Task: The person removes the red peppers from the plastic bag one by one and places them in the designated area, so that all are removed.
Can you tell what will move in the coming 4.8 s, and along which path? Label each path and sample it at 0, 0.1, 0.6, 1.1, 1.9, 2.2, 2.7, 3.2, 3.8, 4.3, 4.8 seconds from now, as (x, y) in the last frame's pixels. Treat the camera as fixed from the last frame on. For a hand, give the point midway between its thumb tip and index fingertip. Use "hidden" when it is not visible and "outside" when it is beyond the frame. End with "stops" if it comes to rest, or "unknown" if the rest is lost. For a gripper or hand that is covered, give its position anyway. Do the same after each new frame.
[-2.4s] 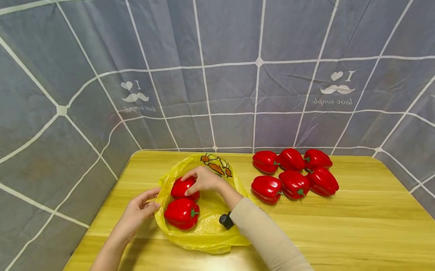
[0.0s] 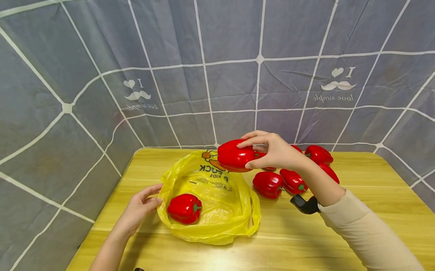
red bell pepper: (236, 156) (241, 156) (266, 165) (280, 187) (285, 207) (284, 210) (281, 209) (279, 206) (278, 206) stops
right hand: (240, 157) (245, 158) (269, 169) (283, 189) (286, 210) (285, 212) (283, 210) (282, 207) (281, 204) (284, 195) (265, 179)

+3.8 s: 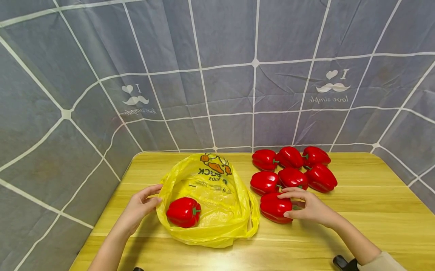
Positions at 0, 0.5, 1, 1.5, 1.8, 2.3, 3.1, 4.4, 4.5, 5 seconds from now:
red bell pepper: (184, 212) (184, 212) (184, 212) (184, 212) (184, 212) (184, 212) (184, 212) (183, 213) (183, 213) (186, 202)
right hand: (280, 206) (282, 197) (263, 181) (223, 178) (203, 185) (181, 200) (178, 205) (179, 215) (179, 214) (182, 204)

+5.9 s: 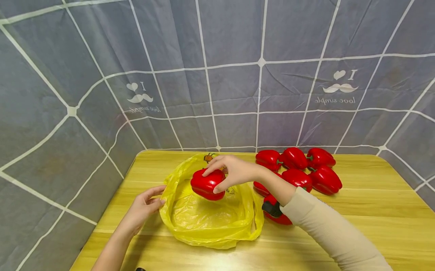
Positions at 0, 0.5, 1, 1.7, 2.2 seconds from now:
red bell pepper: (208, 184) (238, 180) (272, 179) (309, 191) (322, 203)
right hand: (207, 184) (237, 179) (275, 178) (314, 191) (325, 204)

